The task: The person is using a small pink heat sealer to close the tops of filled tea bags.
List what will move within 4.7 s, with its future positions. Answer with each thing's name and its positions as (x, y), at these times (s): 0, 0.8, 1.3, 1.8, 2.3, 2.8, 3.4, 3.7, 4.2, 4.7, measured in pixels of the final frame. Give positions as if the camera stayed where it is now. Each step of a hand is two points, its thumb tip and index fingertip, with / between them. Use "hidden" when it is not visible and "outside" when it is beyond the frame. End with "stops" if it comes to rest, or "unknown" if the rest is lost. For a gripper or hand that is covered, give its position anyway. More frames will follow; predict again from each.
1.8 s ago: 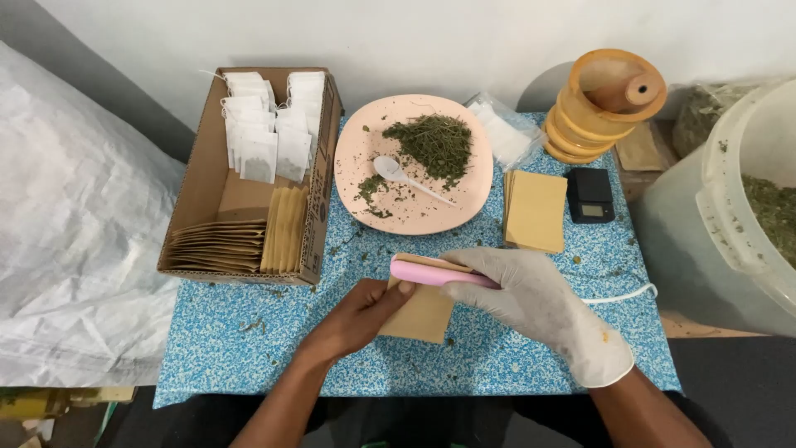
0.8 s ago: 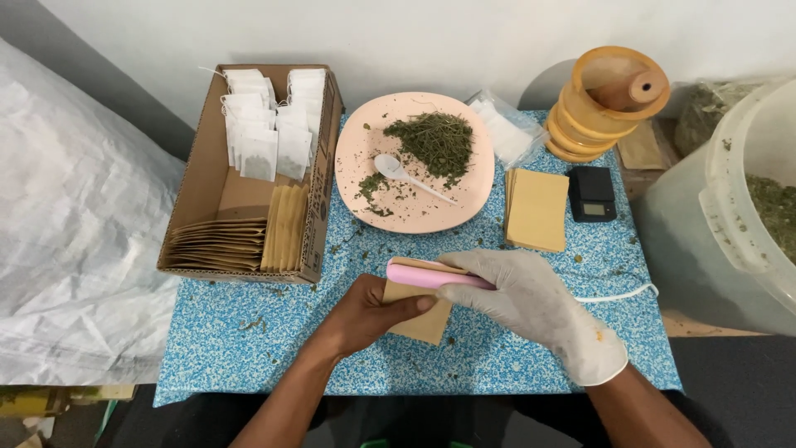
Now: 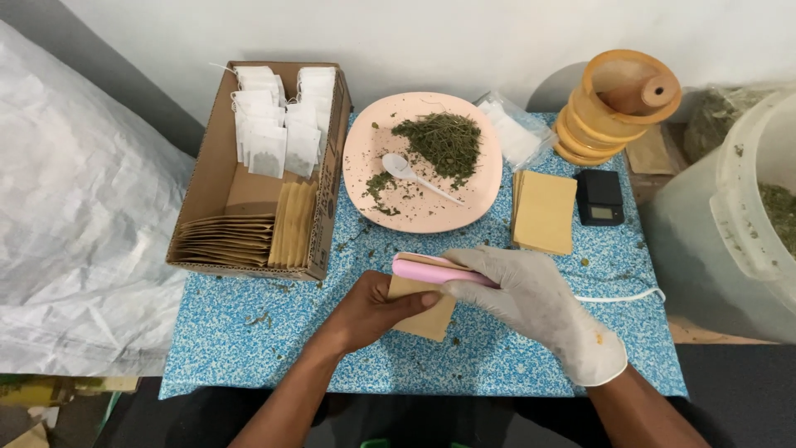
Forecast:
pink heat sealer: (451, 271) (449, 269) (450, 269) (449, 269) (449, 267) (451, 264) (455, 260) (454, 261) (483, 231) (471, 260)
brown paper pouch: (423, 302) (421, 301) (421, 301) (420, 301) (419, 301) (421, 294) (423, 288) (419, 288) (398, 270) (260, 232)
left hand: (432, 300)/(443, 292) (430, 297)/(440, 293) (430, 296)/(440, 292) (433, 296)/(440, 296) (431, 294)/(438, 297) (428, 285)/(440, 290) (412, 268)/(431, 290) (408, 259)/(431, 283) (381, 264)/(394, 291) (246, 231)/(256, 251)
right hand: (449, 287)/(442, 252) (445, 280)/(436, 247) (448, 280)/(437, 248) (445, 281)/(437, 246) (440, 286)/(438, 248) (442, 280)/(441, 242) (449, 279)/(451, 240) (446, 280)/(445, 239) (468, 254)/(479, 205) (458, 282)/(458, 235)

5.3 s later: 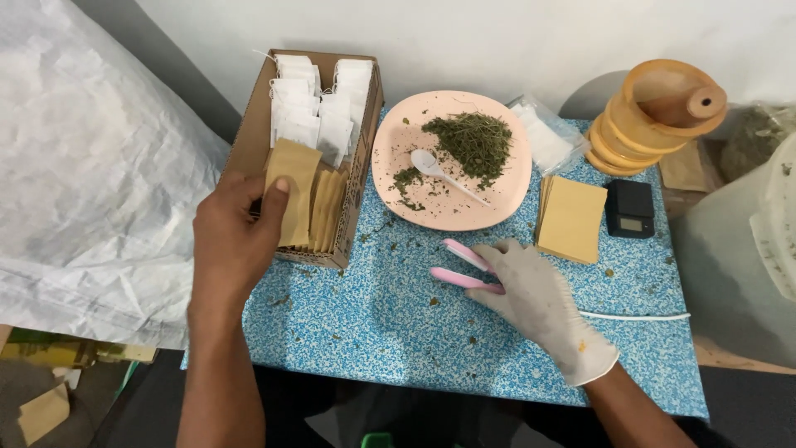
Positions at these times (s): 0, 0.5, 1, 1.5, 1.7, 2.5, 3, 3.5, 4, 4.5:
brown paper pouch: (291, 192) (301, 195) (313, 199) (319, 195) (325, 195) (327, 203) hidden hidden hidden hidden
left hand: (273, 179)/(276, 223) (284, 184)/(297, 196) (299, 194)/(302, 183) (318, 200)/(303, 156) (323, 202)/(310, 161) (320, 212)/(322, 178) (311, 212)/(311, 205) (313, 219)/(313, 210) (318, 221)/(316, 215) (318, 222)/(319, 219)

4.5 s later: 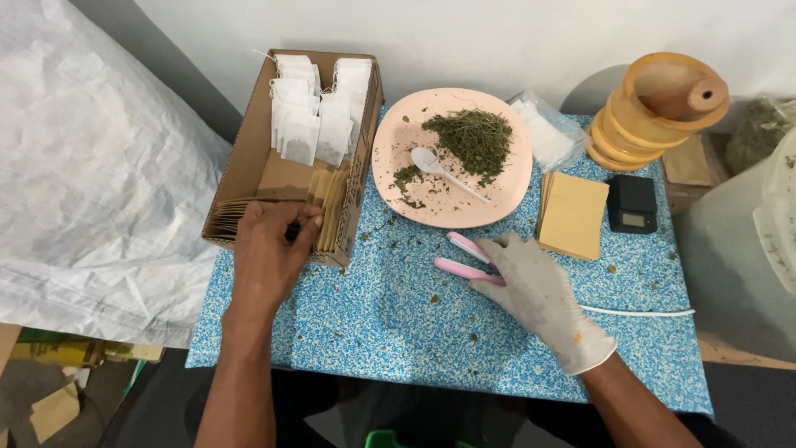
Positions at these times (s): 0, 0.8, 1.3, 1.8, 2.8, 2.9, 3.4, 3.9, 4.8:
white tea bag: (300, 138) (300, 138) (300, 138) (300, 138) (300, 138) (300, 138) (302, 132) (299, 132) (329, 207)
left hand: (318, 220)/(319, 217) (308, 204)/(312, 198) (428, 283)/(426, 239) (416, 275)/(421, 254) (391, 271)/(397, 263) (348, 235)/(352, 233) (312, 142)/(294, 147) (298, 138)/(287, 140) (333, 233)/(322, 239)
right hand: (473, 285)/(478, 245) (439, 313)/(429, 267) (462, 286)/(479, 239) (455, 284)/(476, 239) (463, 277)/(475, 236) (462, 278)/(475, 235) (460, 277)/(473, 233) (460, 277)/(471, 234) (474, 264)/(473, 244)

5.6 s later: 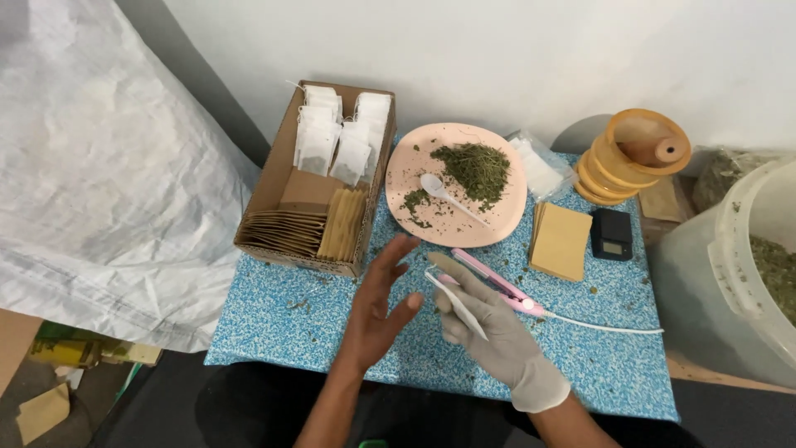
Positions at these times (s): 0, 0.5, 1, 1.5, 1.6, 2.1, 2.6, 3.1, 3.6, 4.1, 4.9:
pink heat sealer: (490, 281) (490, 281) (490, 281) (490, 281) (490, 281) (490, 281) (490, 281) (490, 281) (491, 282) (512, 295) (482, 294)
white tea bag: (456, 302) (451, 299) (453, 315) (452, 309) (449, 309) (442, 317) (446, 311) (418, 282) (426, 268) (434, 273) (444, 277)
left hand: (419, 295)/(403, 238) (434, 290)/(431, 286) (424, 277)/(426, 280) (439, 311)/(451, 322) (440, 307)/(450, 299) (434, 297)/(438, 296) (443, 307)/(448, 295) (418, 288)/(419, 287) (419, 272)/(424, 271) (426, 276)/(433, 272) (437, 285)/(444, 280)
right hand: (450, 293)/(431, 260) (461, 267)/(433, 265) (445, 289)/(441, 296) (458, 290)/(461, 308) (454, 295)/(446, 295) (448, 305)/(439, 282) (453, 297)/(455, 250) (490, 306)/(509, 271) (488, 309)/(501, 271) (502, 317)/(505, 279) (466, 311)/(469, 279)

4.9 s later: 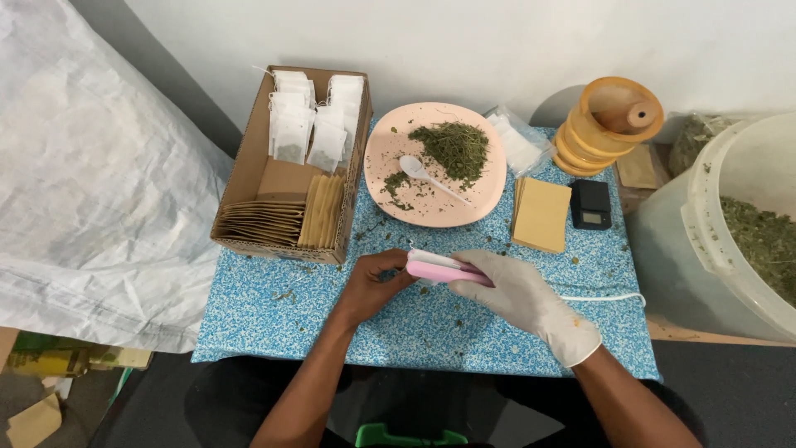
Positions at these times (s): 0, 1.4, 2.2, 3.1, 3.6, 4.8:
right hand: (450, 291)/(452, 259) (444, 282)/(446, 257) (442, 284)/(443, 260) (441, 286)/(443, 262) (439, 285)/(441, 263) (435, 284)/(438, 263)

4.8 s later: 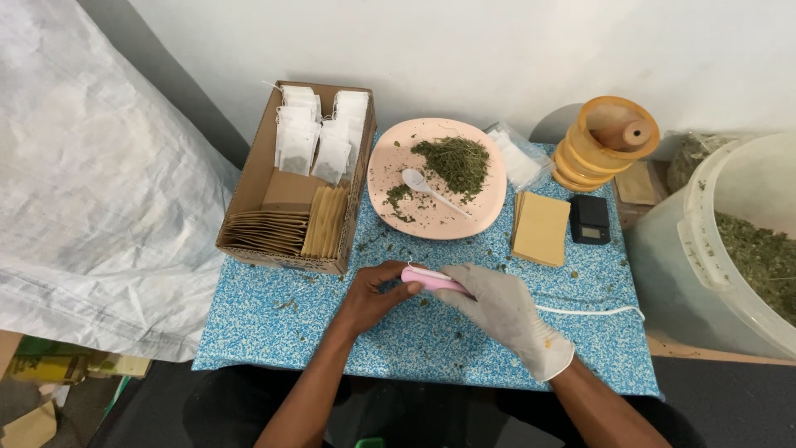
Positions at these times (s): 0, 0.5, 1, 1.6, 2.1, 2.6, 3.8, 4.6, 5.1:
pink heat sealer: (446, 283) (446, 283) (446, 277) (446, 276) (446, 276) (447, 256) (456, 248) stops
white tea bag: (427, 273) (426, 272) (424, 286) (420, 284) (419, 284) (420, 262) (427, 246) stops
left hand: (420, 286)/(423, 269) (422, 284)/(423, 268) (420, 282)/(423, 278) (422, 285)/(423, 280) (423, 286)/(423, 284) (431, 267)/(435, 262) (436, 253)/(435, 256) (440, 250)/(443, 243) (440, 252)/(444, 243)
right hand: (435, 296)/(438, 274) (436, 295)/(439, 275) (439, 286)/(441, 273) (438, 288)/(437, 283) (436, 286)/(435, 281) (442, 266)/(439, 266) (449, 257)/(459, 235) (443, 258)/(450, 244) (444, 259)/(449, 246)

